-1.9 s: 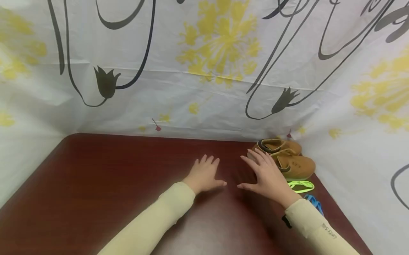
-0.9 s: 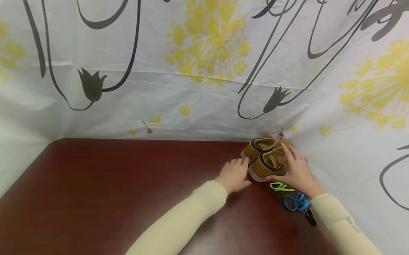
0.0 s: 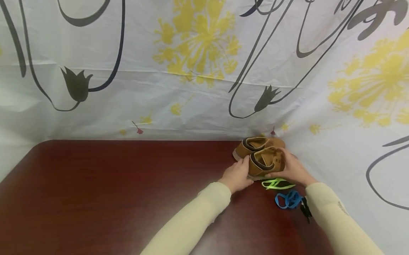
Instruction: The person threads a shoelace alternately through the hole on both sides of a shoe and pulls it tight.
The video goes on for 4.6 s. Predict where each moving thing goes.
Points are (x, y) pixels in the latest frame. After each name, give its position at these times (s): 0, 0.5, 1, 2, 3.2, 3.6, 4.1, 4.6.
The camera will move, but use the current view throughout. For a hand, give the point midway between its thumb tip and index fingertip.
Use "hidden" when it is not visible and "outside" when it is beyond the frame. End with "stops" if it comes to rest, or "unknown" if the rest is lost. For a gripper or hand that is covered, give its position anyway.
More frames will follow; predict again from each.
tan leather shoe: (270, 163) (273, 163) (270, 163) (246, 168) (207, 174) (194, 177) (177, 182) (174, 183)
left hand: (255, 168) (258, 166) (255, 165) (227, 168) (188, 174) (174, 179) (156, 185) (153, 180)
right hand: (275, 161) (272, 164) (269, 164) (245, 166) (208, 172) (195, 176) (183, 180) (181, 181)

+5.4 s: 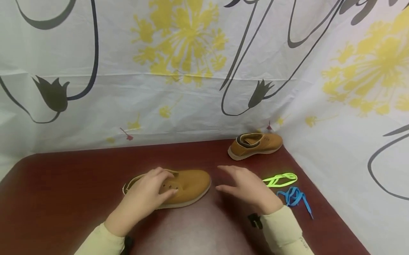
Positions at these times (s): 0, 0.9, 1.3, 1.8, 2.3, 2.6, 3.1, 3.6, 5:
neon green shoelace: (281, 181) (281, 181) (271, 179) (263, 177) (255, 170) (242, 173) (224, 180) (204, 187) (182, 199)
right hand: (220, 178) (275, 179) (277, 183) (274, 182) (264, 175) (243, 174) (228, 180) (217, 187) (197, 194)

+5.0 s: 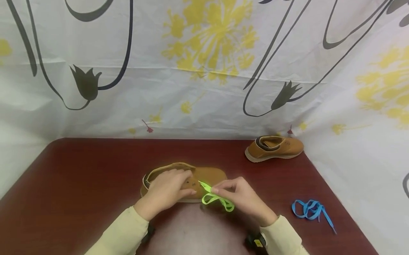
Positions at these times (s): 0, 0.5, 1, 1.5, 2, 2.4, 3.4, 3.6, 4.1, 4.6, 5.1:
neon green shoelace: (216, 198) (217, 212) (215, 214) (212, 216) (208, 217) (207, 217) (207, 214) (207, 214) stops
left hand: (197, 188) (197, 187) (196, 185) (196, 185) (194, 185) (196, 185) (194, 184) (194, 185) (194, 178) (189, 186) (197, 187)
right hand: (215, 192) (217, 185) (214, 188) (211, 181) (206, 188) (204, 188) (201, 197) (200, 197) (199, 195) stops

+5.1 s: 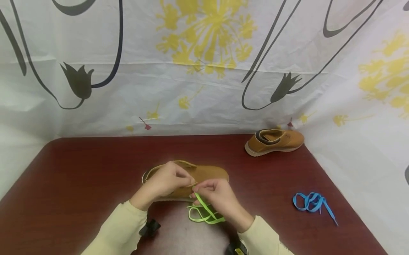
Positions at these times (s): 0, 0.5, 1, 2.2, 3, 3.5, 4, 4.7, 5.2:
neon green shoelace: (204, 210) (205, 208) (203, 208) (196, 199) (193, 168) hidden hidden (190, 180) (193, 190)
left hand: (197, 184) (197, 177) (202, 176) (201, 146) (184, 87) unknown
right hand: (197, 191) (200, 187) (201, 187) (200, 187) (201, 187) (201, 187) (201, 188) (202, 158) (200, 163)

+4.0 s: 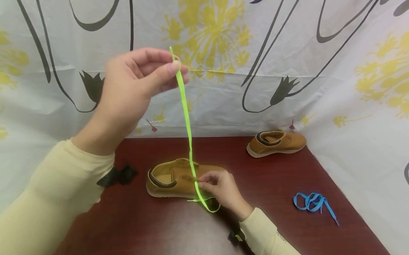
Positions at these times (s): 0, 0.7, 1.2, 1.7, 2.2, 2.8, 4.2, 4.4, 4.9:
neon green shoelace: hidden (189, 172) (194, 186) (198, 190) (199, 190) (198, 189) (196, 187) stops
right hand: (202, 184) (203, 156) (202, 161) (200, 162) (199, 161) (198, 162) (198, 158) (198, 158) (198, 161)

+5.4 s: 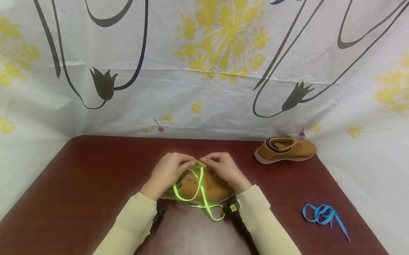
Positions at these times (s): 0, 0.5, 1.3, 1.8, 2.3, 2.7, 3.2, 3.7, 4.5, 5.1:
neon green shoelace: (201, 190) (201, 186) (201, 181) (203, 169) (207, 157) (210, 150) (207, 153) (204, 157) (201, 185) (202, 186)
left hand: (200, 163) (200, 164) (200, 163) (199, 164) (199, 163) (199, 163) (198, 161) (197, 177) (194, 182) (195, 182)
right hand: (205, 162) (206, 155) (212, 142) (226, 115) (243, 90) (248, 78) (236, 81) (229, 95) (206, 173) (198, 195)

